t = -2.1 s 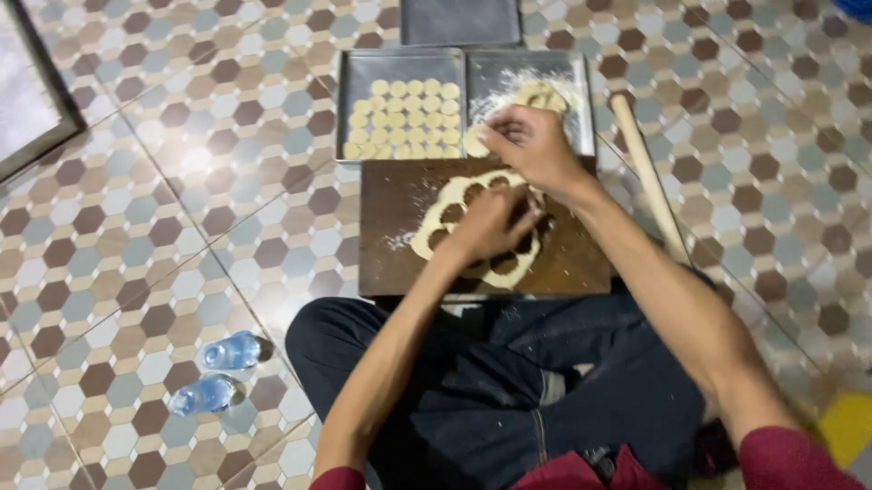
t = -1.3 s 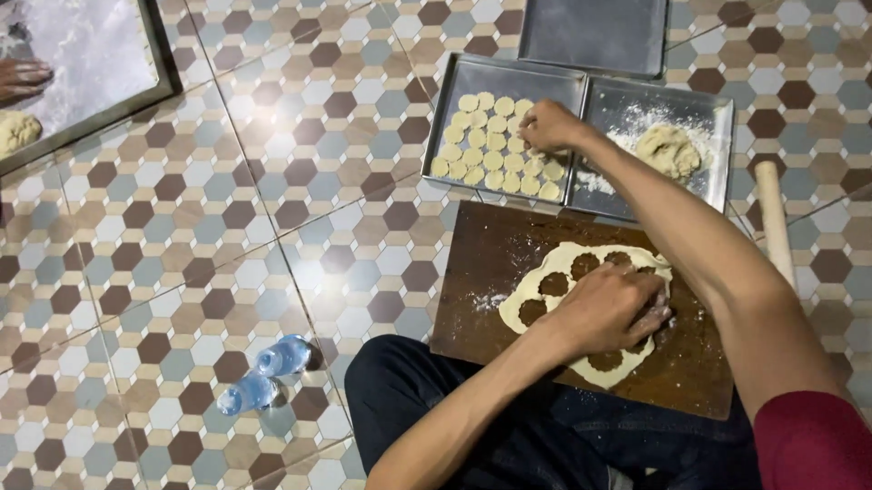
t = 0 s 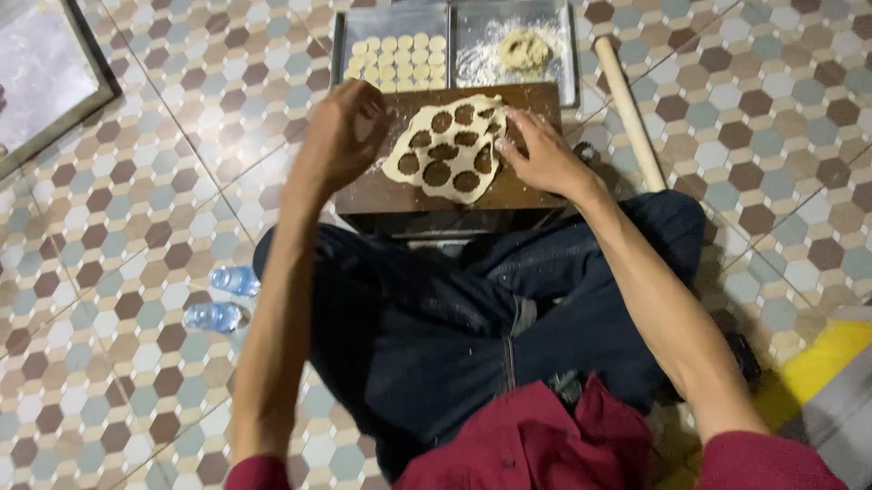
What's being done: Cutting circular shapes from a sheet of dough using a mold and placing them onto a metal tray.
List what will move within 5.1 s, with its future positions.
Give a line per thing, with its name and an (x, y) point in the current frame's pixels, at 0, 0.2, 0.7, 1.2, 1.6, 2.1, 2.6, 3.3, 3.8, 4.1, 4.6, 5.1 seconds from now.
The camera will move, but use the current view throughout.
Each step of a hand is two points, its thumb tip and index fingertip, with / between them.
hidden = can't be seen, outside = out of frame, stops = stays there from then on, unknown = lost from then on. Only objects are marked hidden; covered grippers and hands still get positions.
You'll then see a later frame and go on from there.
pale dough sheet with cut-out holes (scrap dough): (447, 147) (449, 156) (440, 147) (439, 143) (446, 155) (467, 148) (475, 125) (455, 135) (423, 132) (429, 144) (495, 152) (491, 148)
left hand: (391, 117)/(382, 115) (356, 110)/(356, 96) (362, 85)/(357, 77) (349, 84)/(355, 75) (405, 173)/(402, 124) (476, 190)/(452, 115) (481, 138)/(474, 104) (464, 124)/(465, 123) (452, 118)/(448, 141) (446, 128)/(448, 145) (454, 131)/(460, 127) (446, 121)/(459, 123)
right hand: (502, 143)/(499, 102) (506, 143)/(502, 111) (494, 146)/(498, 109) (493, 141)/(497, 103) (482, 178)/(492, 115) (481, 167)/(479, 121) (488, 133)/(485, 114) (487, 138)/(480, 128) (483, 139)/(478, 132) (491, 149)/(470, 148) (519, 113)/(489, 117) (515, 89)/(498, 134)

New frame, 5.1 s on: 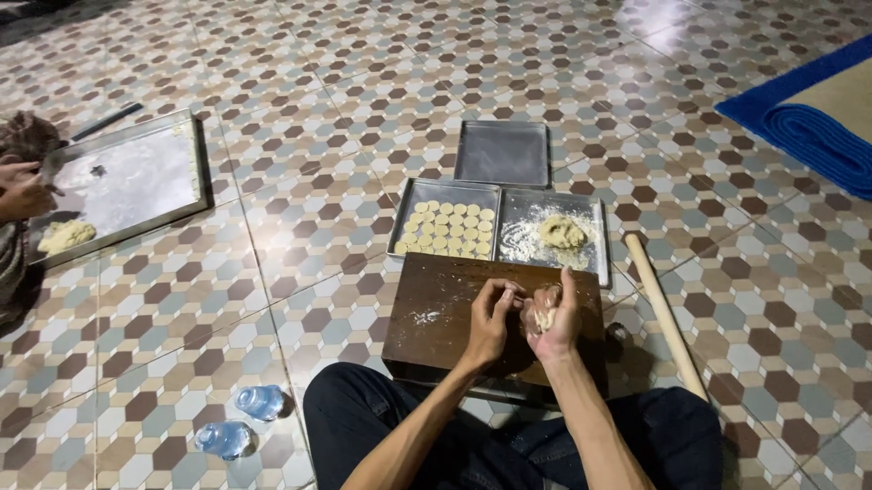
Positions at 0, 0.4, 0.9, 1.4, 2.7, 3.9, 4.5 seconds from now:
pale dough sheet with cut-out holes (scrap dough): (545, 316) (483, 307) (517, 303) (551, 300) (532, 295) (523, 303) (519, 302)
left hand: (510, 288)/(520, 290) (474, 275)/(503, 270) (483, 260)/(488, 296) (550, 315)/(547, 298) (542, 303)/(547, 286) (544, 315)/(550, 308) (541, 309)/(542, 303)
right hand: (571, 270)/(552, 305) (512, 303)/(502, 306) (541, 314)/(530, 287) (577, 288)/(550, 290) (570, 303)/(570, 296) (557, 327)/(552, 315) (594, 307)/(580, 303)

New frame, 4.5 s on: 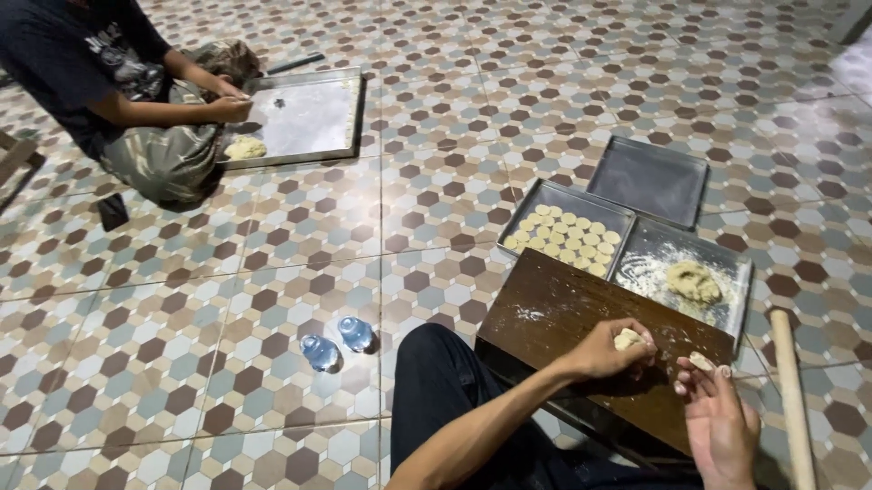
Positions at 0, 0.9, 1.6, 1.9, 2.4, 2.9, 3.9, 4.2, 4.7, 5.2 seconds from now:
left hand: (650, 354)/(652, 348) (636, 345)/(638, 339) (643, 347)/(645, 340) (641, 340)/(646, 340) (639, 340)/(647, 339) (645, 341)/(650, 335) (647, 337)/(621, 326) (654, 319)/(654, 308) (666, 329)/(626, 309) (702, 308)/(636, 325)
right hand: (717, 372)/(699, 363) (740, 351)/(738, 343) (745, 341)/(742, 336) (683, 362)/(686, 344) (636, 350)/(633, 350) (676, 358)/(684, 331) (689, 349)/(686, 338) (644, 361)/(657, 346) (636, 366)/(653, 346) (642, 370)/(658, 349)

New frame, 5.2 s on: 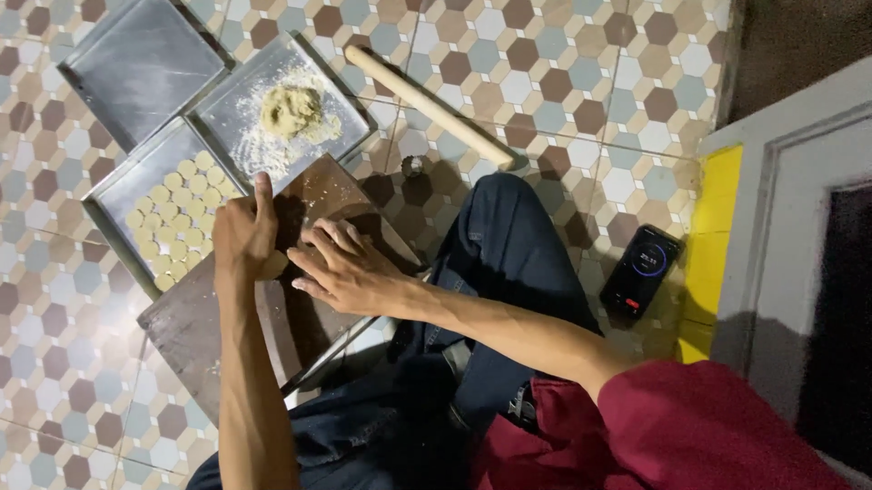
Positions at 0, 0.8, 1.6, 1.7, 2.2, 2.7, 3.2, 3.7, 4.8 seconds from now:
flour-dusted metal tray: (281, 117) (281, 117) (281, 117) (281, 117) (281, 117) (281, 117) (285, 136) (270, 137) (278, 136)
large lump of yellow dough: (290, 109) (290, 109) (290, 109) (290, 109) (284, 121) (291, 121) (291, 124) (280, 123) (283, 125)
left hand: (262, 181)/(269, 241) (199, 193)/(270, 207) (252, 224)/(254, 222) (252, 226)/(252, 224) (246, 235)/(246, 233) (249, 237)/(248, 237) (250, 236)/(252, 235) (242, 233)/(250, 233) (243, 236)/(247, 233)
right hand: (299, 282)/(289, 251) (300, 289)/(292, 261) (313, 128)/(304, 95) (296, 133)/(291, 85) (302, 130)/(289, 103) (313, 127)/(298, 107) (321, 126)/(297, 108) (309, 131)/(290, 107) (303, 138)/(292, 120)

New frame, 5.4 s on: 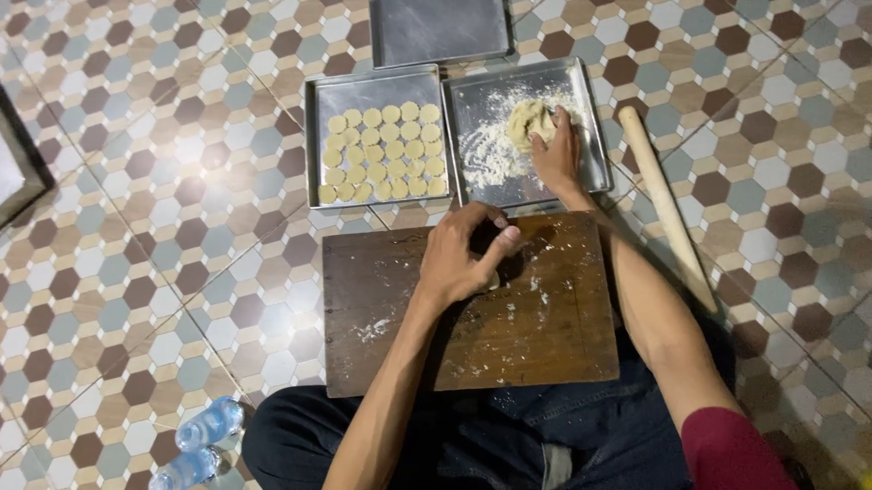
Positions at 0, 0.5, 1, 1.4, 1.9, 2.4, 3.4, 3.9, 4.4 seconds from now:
flour-dusted metal tray: (525, 132) (519, 137) (523, 142) (521, 138) (529, 137) (526, 139) (518, 134) (523, 136) (539, 151)
large lump of yellow dough: (531, 124) (529, 127) (526, 132) (527, 131) (536, 133) (536, 132) (532, 128) (537, 133) (545, 143)
small chunk of yellow dough: hidden hidden hidden hidden hidden hidden hidden (566, 149) (583, 132)
left hand: (514, 234)/(500, 229) (508, 230)/(498, 229) (505, 228)/(495, 228) (508, 227)/(495, 226) (512, 227)/(498, 225) (513, 224)/(498, 223) (512, 225)/(498, 222) (505, 216)/(501, 217) (399, 197)/(472, 198)
right hand: (532, 131)/(554, 106) (535, 137)/(538, 125) (550, 155)/(538, 116) (564, 166)/(539, 119) (550, 159)/(557, 115) (548, 147)/(552, 131) (572, 142)/(553, 98) (558, 166)/(573, 120) (578, 155)/(602, 104)

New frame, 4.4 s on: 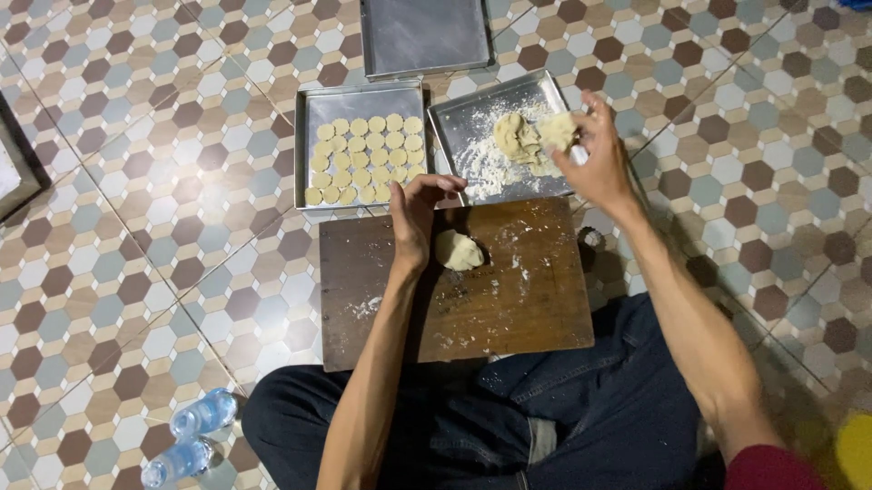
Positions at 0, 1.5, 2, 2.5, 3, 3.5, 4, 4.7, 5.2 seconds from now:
pale dough sheet with cut-out holes (scrap dough): (458, 250) (422, 246) (424, 244) (442, 258) (521, 306) (560, 305) (454, 283) (476, 274) (553, 280)
left hand: (392, 183)/(459, 186) (366, 210)/(426, 218) (451, 225)/(443, 217) (443, 226)/(470, 256) (463, 260)/(511, 247) (519, 296)/(516, 238) (448, 251)/(458, 235) (452, 269)/(480, 250) (517, 304)/(516, 264)
right hand: (553, 151)/(574, 106) (506, 248)/(497, 207) (468, 300)/(462, 250) (486, 281)/(484, 242) (508, 308)/(499, 260) (614, 240)/(563, 286) (524, 267)/(461, 240) (486, 286)/(484, 239) (583, 241)/(538, 250)

